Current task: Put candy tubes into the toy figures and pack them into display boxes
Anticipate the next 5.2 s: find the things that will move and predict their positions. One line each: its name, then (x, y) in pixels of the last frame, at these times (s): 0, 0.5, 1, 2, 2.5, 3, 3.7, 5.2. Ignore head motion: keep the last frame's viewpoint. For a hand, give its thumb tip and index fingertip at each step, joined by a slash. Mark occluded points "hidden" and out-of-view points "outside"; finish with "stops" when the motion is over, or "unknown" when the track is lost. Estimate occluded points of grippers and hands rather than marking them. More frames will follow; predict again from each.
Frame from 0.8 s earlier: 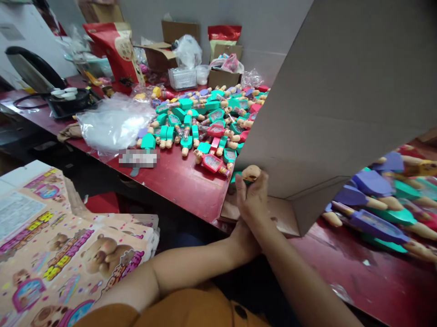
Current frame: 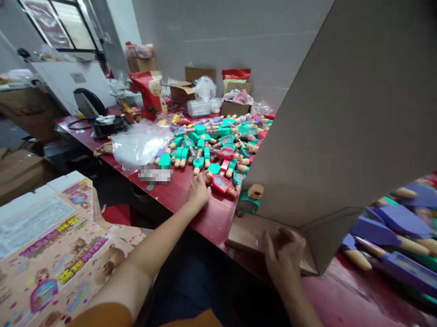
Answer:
cardboard display box: (328, 159) (330, 164) (319, 174) (310, 171) (310, 171) (310, 171) (307, 195) (318, 166)
green bear toy: (214, 169) (196, 171) (214, 182) (250, 206) stops
green bear toy: (199, 163) (199, 163) (199, 163) (199, 163) (200, 162) (237, 250) (251, 227) (256, 221)
red bear toy: (221, 184) (221, 184) (221, 184) (221, 184) (221, 184) (221, 184) (221, 184) (306, 304)
left hand: (209, 187)/(207, 179) (199, 171)/(195, 169) (242, 255)/(250, 246) (216, 216)/(226, 210) (199, 172)/(199, 163) (251, 277)/(239, 250) (232, 242)/(229, 236) unknown
right hand: (266, 236)/(279, 226) (265, 250)/(273, 245) unknown

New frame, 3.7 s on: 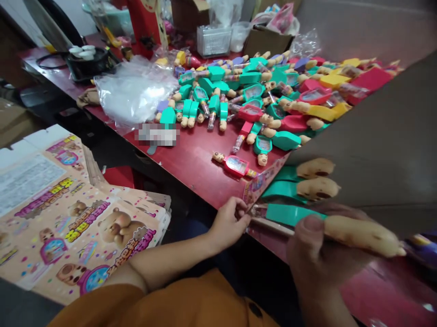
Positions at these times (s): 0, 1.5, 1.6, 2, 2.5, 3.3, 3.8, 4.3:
cardboard display box: (376, 173) outside outside (413, 112) (434, 111) (421, 60) outside (414, 106)
green bear toy: (297, 216) (304, 208) stops
red bear toy: (236, 165) (341, 325) (386, 310) (349, 195) (326, 180) (313, 166) (288, 175) (288, 175)
red bear toy: hidden hidden hidden hidden (270, 127) (270, 127) (246, 129) outside
right hand: (300, 215)/(315, 221) outside/(371, 315) outside/(433, 315) (422, 183)/(421, 196) (359, 159)/(367, 174) (330, 169)/(330, 170) (343, 221)/(343, 217) unknown

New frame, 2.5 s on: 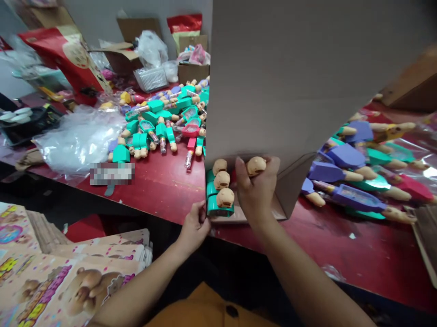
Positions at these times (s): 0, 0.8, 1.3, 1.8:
cardboard display box: (270, 114) (254, 85) (269, 80) (251, 116)
red bear toy: (242, 173) (237, 163) (224, 176) (224, 176)
red bear toy: (193, 144) (193, 144) (176, 152) (266, 274)
left hand: (208, 217)/(207, 207) (207, 212)/(206, 205) (179, 149)/(182, 153) (226, 295)/(236, 273)
right hand: (240, 156)/(256, 162) (236, 165)/(244, 164) (272, 198)/(273, 194) unknown

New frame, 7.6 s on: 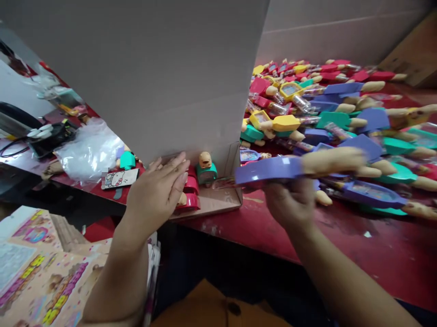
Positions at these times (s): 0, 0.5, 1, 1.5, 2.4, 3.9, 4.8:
purple bear toy: hidden (220, 180) (211, 185) (209, 178) stops
purple bear toy: (297, 181) (297, 181) (297, 181) (302, 178) (234, 188) hidden hidden
left hand: (185, 177)/(190, 162) (185, 178)/(190, 164) (199, 178)/(208, 165) (207, 171)/(216, 162) (202, 192)/(205, 182) (188, 185)/(190, 163) (186, 179)/(190, 164)

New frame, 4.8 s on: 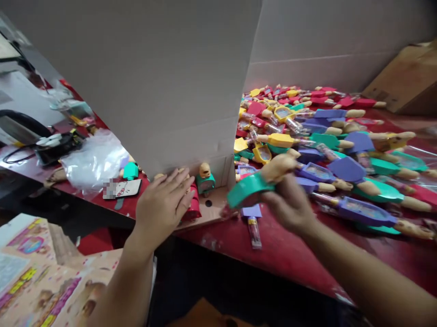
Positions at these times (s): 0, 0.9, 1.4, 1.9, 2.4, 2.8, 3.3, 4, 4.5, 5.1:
cardboard display box: (174, 118) (174, 118) (174, 118) (174, 125) (181, 125) (189, 133) (186, 136) (184, 135) (159, 106) (159, 106)
purple bear toy: (251, 210) (245, 205) (284, 210) (278, 217) (280, 218) (273, 215) (213, 217) (204, 206) (207, 208) (207, 208)
green bear toy: (250, 189) (205, 192) stops
red bear toy: (253, 182) (253, 182) (253, 182) (253, 182) (253, 182) (253, 182) (253, 182) (253, 182) (265, 178) (284, 230)
left hand: (192, 192)/(195, 178) (191, 189)/(192, 175) (157, 224)/(150, 216) (159, 224)/(163, 221) (159, 227)/(165, 230) (166, 232)/(170, 231) (168, 232)/(172, 231) (169, 231)/(171, 228) (172, 257)/(175, 249) (257, 250)/(253, 227)
right hand: (261, 187)/(258, 179) (244, 210)/(244, 193) (278, 214)/(278, 192) (281, 209)/(275, 204) (285, 208)/(286, 207) (294, 202)/(290, 197) (225, 217)/(230, 211) (220, 212)/(224, 200) (261, 178)/(259, 170) (320, 199)/(301, 199)

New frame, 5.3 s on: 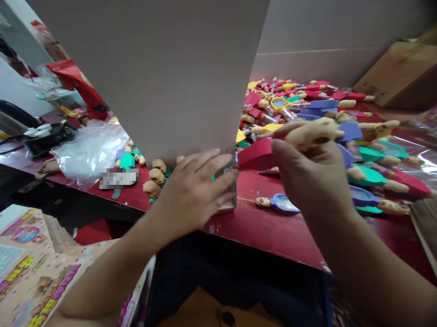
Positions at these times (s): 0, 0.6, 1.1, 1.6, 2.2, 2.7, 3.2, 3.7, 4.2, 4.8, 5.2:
red bear toy: (259, 153) (227, 167) (221, 161) (220, 151) (216, 165) (215, 159) (270, 151) (250, 173) stops
yellow bear toy: (265, 154) (265, 154) (265, 154) (265, 154) (265, 154) (265, 154) (265, 152) (264, 150) (305, 216) (220, 162) (215, 165)
left hand: (232, 196)/(236, 176) (210, 180)/(213, 154) (207, 179)/(209, 158) (207, 178)/(208, 155) (200, 182)/(203, 160) (200, 180)/(202, 161) (200, 178)/(204, 160) (201, 178)/(203, 161) (259, 246)/(257, 205) (207, 176)/(208, 162) (206, 176)/(204, 158)
right hand: (272, 144)/(276, 152) (217, 164)/(226, 158) (213, 162)/(221, 155) (211, 158)/(211, 146) (239, 142)/(237, 141) (205, 160)/(206, 160) (250, 124)/(250, 126) (268, 148)/(271, 149) (359, 176)/(334, 171) (215, 158)/(221, 149) (213, 159)/(217, 149)

